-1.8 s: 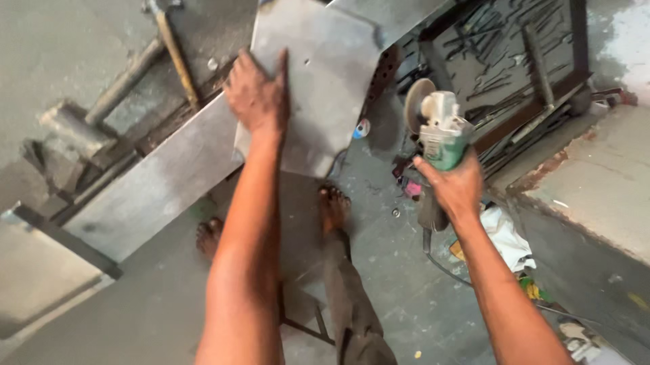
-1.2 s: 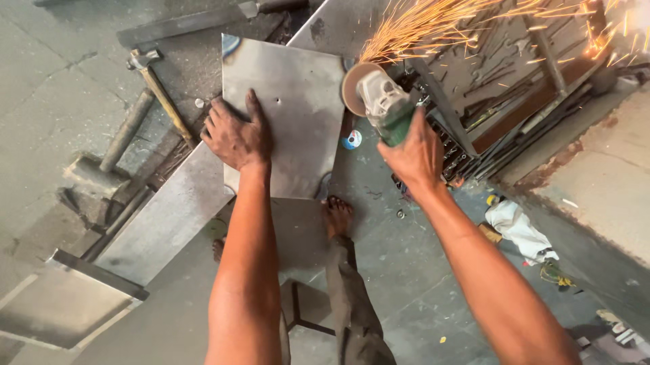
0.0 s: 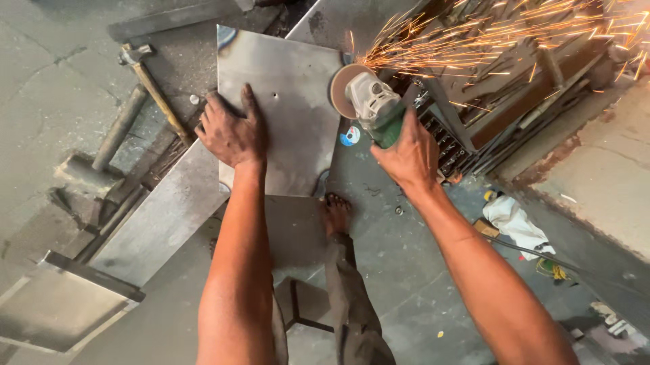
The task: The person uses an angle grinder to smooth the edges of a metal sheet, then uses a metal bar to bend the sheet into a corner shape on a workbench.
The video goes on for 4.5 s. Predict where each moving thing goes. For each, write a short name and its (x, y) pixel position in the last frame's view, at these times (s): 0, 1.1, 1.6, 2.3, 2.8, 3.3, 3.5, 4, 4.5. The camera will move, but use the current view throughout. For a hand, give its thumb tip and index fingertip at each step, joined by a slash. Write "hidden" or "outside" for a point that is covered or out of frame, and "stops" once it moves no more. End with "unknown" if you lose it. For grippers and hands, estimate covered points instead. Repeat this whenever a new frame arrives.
green angle grinder: (377, 107) (354, 96) (351, 94) (344, 95) (450, 123) (417, 128) (404, 127) (360, 93) (358, 97)
square metal sheet with welded corners: (279, 112) (265, 142) (261, 144) (262, 145) (223, 123) (251, 144) (248, 146) (245, 129) (244, 127)
left hand: (246, 88)/(218, 98) (262, 91)/(242, 97) (261, 93)/(241, 98) (258, 91)/(239, 90) (144, 87)/(157, 105) (254, 177)/(249, 184) (280, 175)/(261, 96) (281, 155)/(241, 72) (281, 152)/(239, 67)
right hand: (373, 144)/(411, 94) (358, 134)/(377, 90) (356, 134)/(381, 92) (351, 133)/(373, 94) (429, 155)/(469, 129) (400, 159)/(435, 137) (389, 161)/(424, 138) (360, 131)/(390, 93) (360, 136)/(391, 98)

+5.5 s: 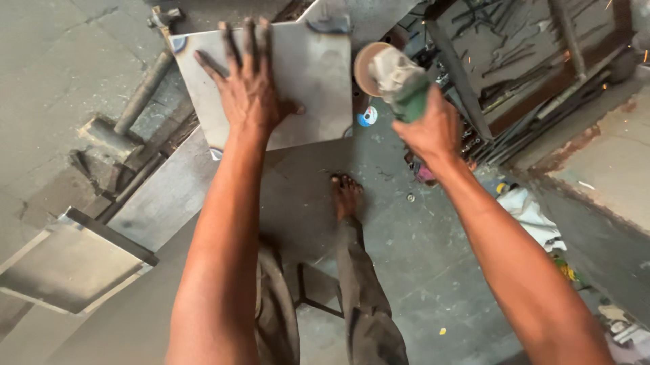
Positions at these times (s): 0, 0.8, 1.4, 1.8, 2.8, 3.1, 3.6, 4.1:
green angle grinder: (399, 82) (398, 69) (387, 66) (393, 70) (439, 144) (429, 167) (422, 183) (443, 156)
square metal sheet with welded corners: (269, 86) (287, 81) (287, 78) (288, 78) (236, 97) outside stops
square metal sheet with welded corners: (73, 264) (73, 264) (73, 264) (73, 264) (73, 264) (59, 279) (170, 178) (267, 123)
left hand: (300, 115)/(260, 24) (288, 83)/(213, 58) (287, 83)/(214, 57) (290, 78)/(213, 54) (213, 97)/(145, 86) (105, 239)/(93, 256) (217, 238)/(190, 219) (219, 131)/(227, 117)
right hand: (396, 122)/(428, 85) (392, 106)/(423, 80) (383, 106)/(419, 68) (382, 105)/(428, 66) (421, 178)/(439, 170) (425, 198)/(422, 194) (397, 207)/(419, 198) (414, 184)/(448, 169)

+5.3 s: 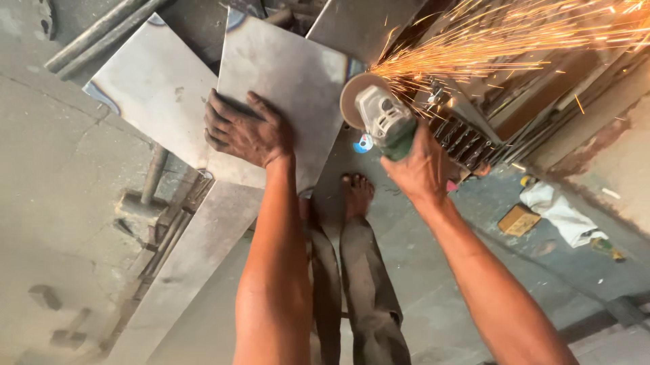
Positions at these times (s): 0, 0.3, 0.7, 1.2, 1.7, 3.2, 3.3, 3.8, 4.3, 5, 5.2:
green angle grinder: (386, 119) (396, 113) (392, 100) (385, 111) (398, 134) (389, 122) (390, 130) (394, 119) (401, 143) (488, 145) (464, 131)
square metal sheet with welded corners: (284, 101) (282, 100) (280, 100) (278, 100) (283, 97) (287, 149) (287, 152) (285, 149) (284, 147) (250, 114) (264, 116)
left hand: (250, 91)/(207, 90) (250, 91)/(209, 90) (248, 93)/(208, 91) (248, 91)/(209, 91) (249, 88)/(208, 83) (292, 112)/(269, 82) (291, 112)/(269, 83) (292, 115)/(271, 83) (291, 111)/(270, 80) (213, 97)/(169, 116) (253, 116)/(192, 115)
right hand: (381, 149)/(416, 109) (389, 150)/(425, 112) (387, 146)/(425, 108) (384, 152)/(416, 112) (395, 168)/(427, 131) (390, 165)/(425, 124) (389, 165)/(422, 126) (392, 162)/(423, 125) (399, 177)/(427, 149) (461, 176)/(500, 160) (438, 164)/(480, 142)

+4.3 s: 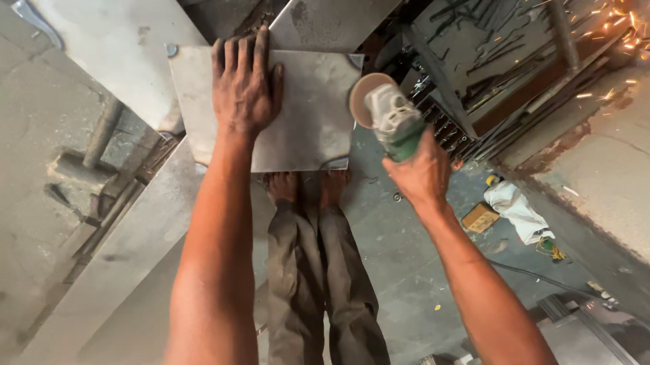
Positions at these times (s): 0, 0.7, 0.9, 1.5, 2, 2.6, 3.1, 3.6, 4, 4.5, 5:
green angle grinder: (393, 121) (479, 130) (461, 112) (395, 47) (387, 58) (384, 45) (448, 88) (399, 40) (372, 36) (371, 53) (375, 38)
square metal sheet with welded corners: (269, 109) (230, 71) (248, 70) (277, 80) (278, 77) (276, 72) (278, 75) (278, 97) stops
left hand: (282, 69)/(261, 28) (191, 42)/(133, 59) (238, 67)/(163, 55) (233, 47)/(198, 57) (234, 43)/(200, 53) (231, 43)/(199, 51) (234, 42)/(201, 44) (259, 21)/(253, 35) (251, 26)/(248, 29) (247, 26)/(248, 34) (249, 30)/(251, 38)
right hand: (388, 156)/(419, 129) (450, 160)/(488, 146) (431, 144)/(474, 124) (384, 94)/(425, 53) (381, 104)/(424, 60) (378, 104)/(421, 55) (429, 124)/(469, 100) (393, 88)/(431, 47) (375, 94)/(410, 38) (375, 100)/(407, 43) (379, 89)/(415, 35)

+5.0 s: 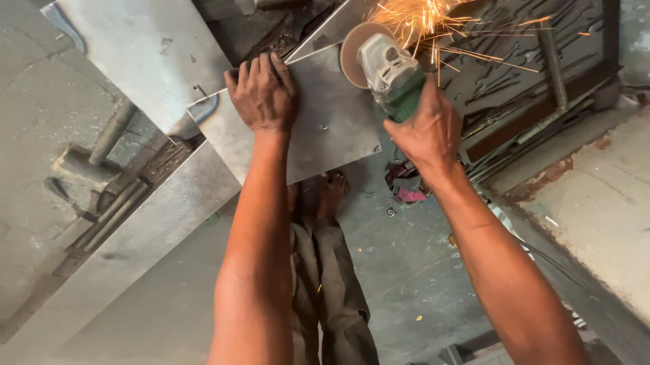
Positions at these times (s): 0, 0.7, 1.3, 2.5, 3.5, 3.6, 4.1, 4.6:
green angle grinder: (391, 76) (448, 155) (426, 263) (441, 226) (433, 218) stops
square metal sheet with welded corners: (292, 117) (274, 119) (235, 164) (235, 164) (235, 164) (235, 164) (188, 187) (114, 285)
low metal stool: hidden hidden hidden (337, 316) (254, 316) (255, 314) (223, 313) (148, 339)
left hand: (276, 57)/(275, 63) (228, 73)/(225, 69) (432, 323)/(415, 318) (227, 260)/(220, 255) (245, 353)/(237, 341) (243, 339)/(236, 328) (219, 335)/(217, 325) (139, 330)/(137, 322)
right hand: (390, 120)/(428, 77) (421, 179)/(450, 169) (445, 265)/(421, 257) (422, 240)/(420, 244) (306, 211)/(311, 190) (270, 188)/(278, 178) (217, 223)/(222, 221) (140, 314)/(162, 293)

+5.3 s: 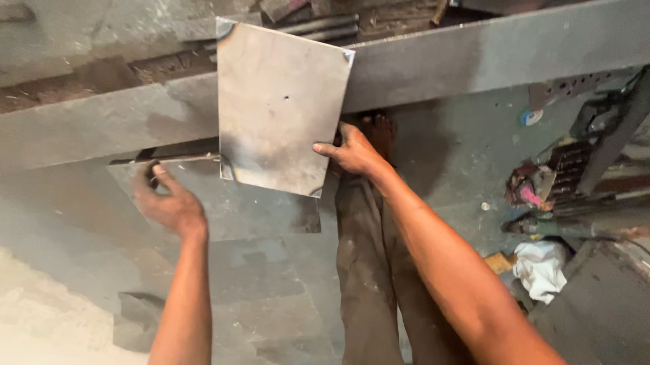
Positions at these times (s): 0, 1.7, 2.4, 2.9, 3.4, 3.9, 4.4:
square metal sheet with welded corners: (281, 108) (218, 117) (211, 127) (168, 132) (173, 125) (166, 127) (148, 114)
long flat metal bar: hidden hidden (287, 104) (294, 45) (254, 41) (279, 137) (220, 48)
left hand: (164, 163)/(157, 162) (168, 103)/(154, 114) (165, 104)/(148, 115) (135, 88)/(82, 82) (140, 92)/(98, 90) (136, 92)/(94, 92) (93, 107)/(94, 131)
right hand: (317, 147)/(326, 129) (562, 114)/(580, 80) (287, 146)/(294, 98) (287, 71)/(279, 46) (257, 58)/outside (271, 156)/(286, 116) (204, 112)/(221, 106)

